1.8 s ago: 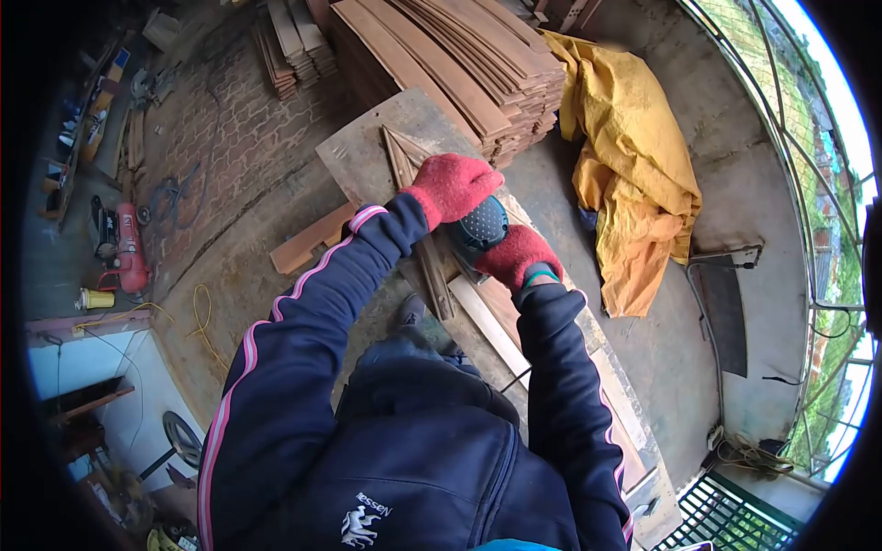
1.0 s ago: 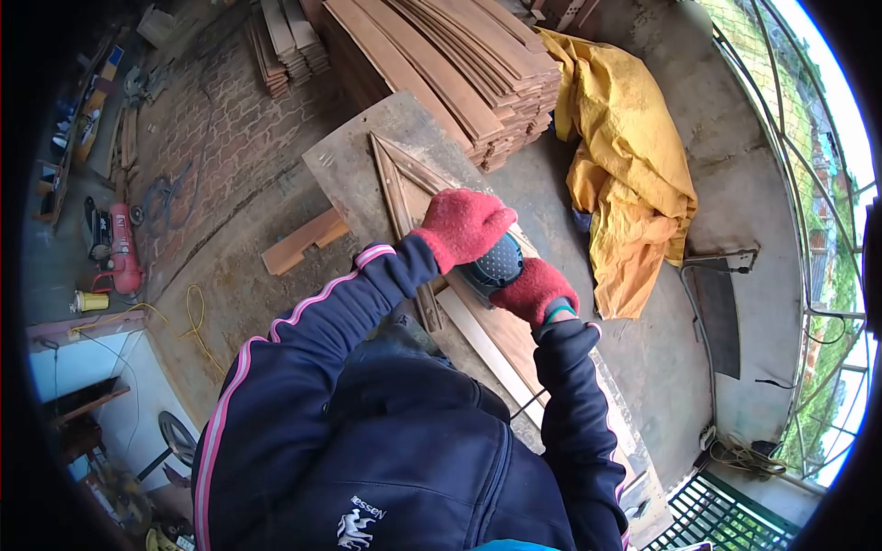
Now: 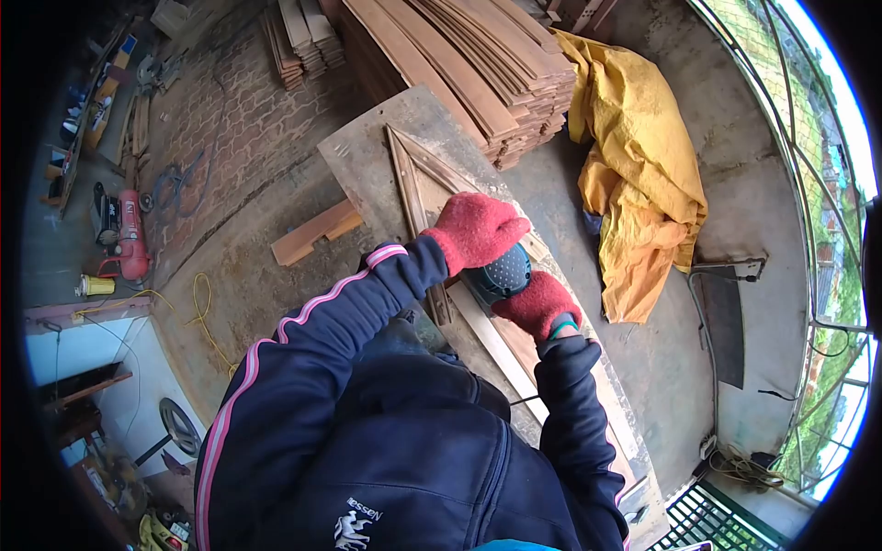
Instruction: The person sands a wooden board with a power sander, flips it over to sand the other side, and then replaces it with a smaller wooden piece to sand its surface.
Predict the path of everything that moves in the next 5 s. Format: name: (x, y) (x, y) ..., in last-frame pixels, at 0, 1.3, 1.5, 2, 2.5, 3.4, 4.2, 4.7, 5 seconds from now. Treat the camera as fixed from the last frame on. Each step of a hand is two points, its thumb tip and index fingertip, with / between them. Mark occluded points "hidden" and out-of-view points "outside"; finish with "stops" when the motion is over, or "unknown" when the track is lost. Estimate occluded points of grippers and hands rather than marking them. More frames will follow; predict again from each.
teal and black power sander: (503, 271) (500, 235) (508, 254) (558, 350) (550, 325) (560, 359) (531, 326) (485, 268) (545, 353)
left hand: (523, 222)/(510, 222) (522, 191)/(510, 193) (533, 208)/(519, 209) (598, 319)/(577, 313) (580, 284)/(560, 282) (591, 326)/(576, 319) (554, 291)/(537, 289) (504, 227)/(493, 228) (574, 322)/(555, 317)
right hand: (497, 308)/(513, 291) (498, 275)/(514, 265) (505, 292)/(519, 282) (547, 374)/(562, 375) (537, 347)/(559, 338) (544, 381)/(562, 372) (533, 353)/(541, 346) (497, 304)/(501, 297) (540, 380)/(551, 371)

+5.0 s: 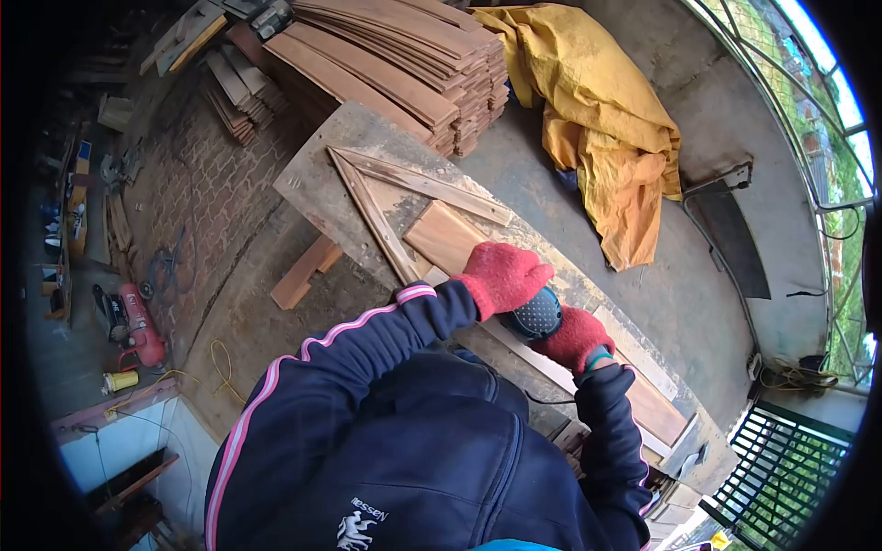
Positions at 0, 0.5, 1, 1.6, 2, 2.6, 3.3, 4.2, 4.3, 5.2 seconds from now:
teal and black power sander: (532, 311) (569, 332) (438, 216) (507, 266) (441, 218) (533, 305) (423, 224) (643, 403) (655, 418) (596, 361)
left hand: (548, 270)/(529, 272) (589, 294)/(566, 295) (442, 173)/(436, 179) (521, 217)/(507, 220) (445, 174)/(438, 180) (548, 258)/(530, 262) (424, 176)/(416, 185) (670, 378)/(655, 376) (681, 397)/(668, 392) (615, 331)/(601, 331)
right hand: (536, 341)/(548, 329) (567, 359)/(581, 343) (452, 249)/(469, 242) (506, 299)/(525, 289) (453, 255)/(471, 245) (536, 332)/(548, 318) (434, 254)/(454, 246) (633, 418)/(639, 408) (641, 434)/(650, 422) (609, 379)/(605, 374)

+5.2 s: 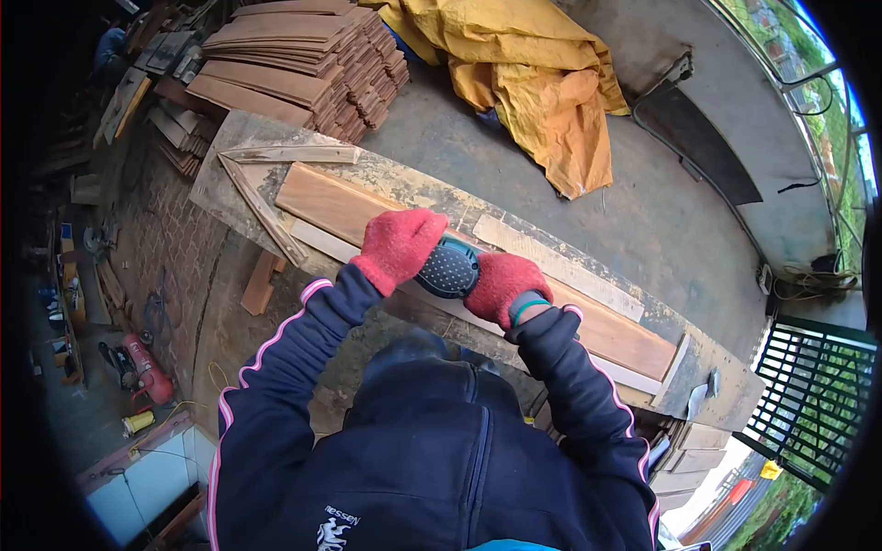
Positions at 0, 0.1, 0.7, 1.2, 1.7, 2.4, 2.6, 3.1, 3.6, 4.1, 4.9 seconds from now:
teal and black power sander: (446, 269) (415, 259) (559, 316) (697, 375) (666, 352) (700, 369) (699, 373) (578, 313) (663, 367) (646, 356) (445, 271)
left hand: (443, 222)/(438, 230) (406, 215)/(407, 222) (571, 281)/(559, 282) (711, 349)/(698, 349) (681, 326)/(664, 329) (714, 345)/(700, 347) (712, 348)/(700, 349) (574, 269)/(554, 262) (675, 344)/(664, 346) (696, 359)/(678, 352) (426, 223)/(415, 225)
right hand: (478, 291)/(482, 288) (449, 286)/(455, 280) (577, 344)/(576, 337) (694, 391)/(696, 379) (676, 367)/(672, 357) (697, 386)/(699, 371) (696, 390)/(698, 373) (592, 346)/(599, 328) (661, 384)/(660, 361) (666, 385)/(661, 362) (469, 297)/(477, 277)

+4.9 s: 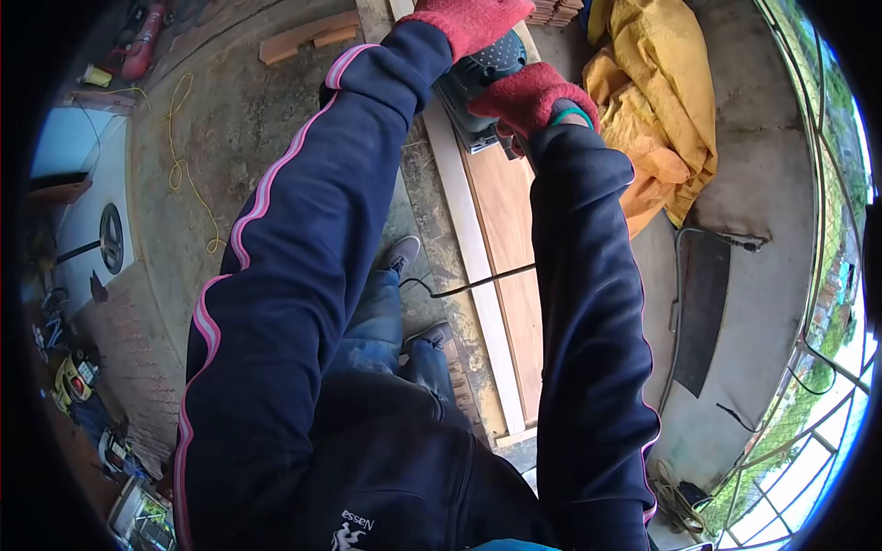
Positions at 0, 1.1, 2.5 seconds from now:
teal and black power sander: (482, 69) (573, 398) (574, 368)
left hand: (521, 10)/(502, 17) (619, 417)/(603, 401) (624, 341)/(600, 327)
right hand: (478, 108)/(498, 113) (560, 436)/(572, 414) (553, 390)/(571, 373)

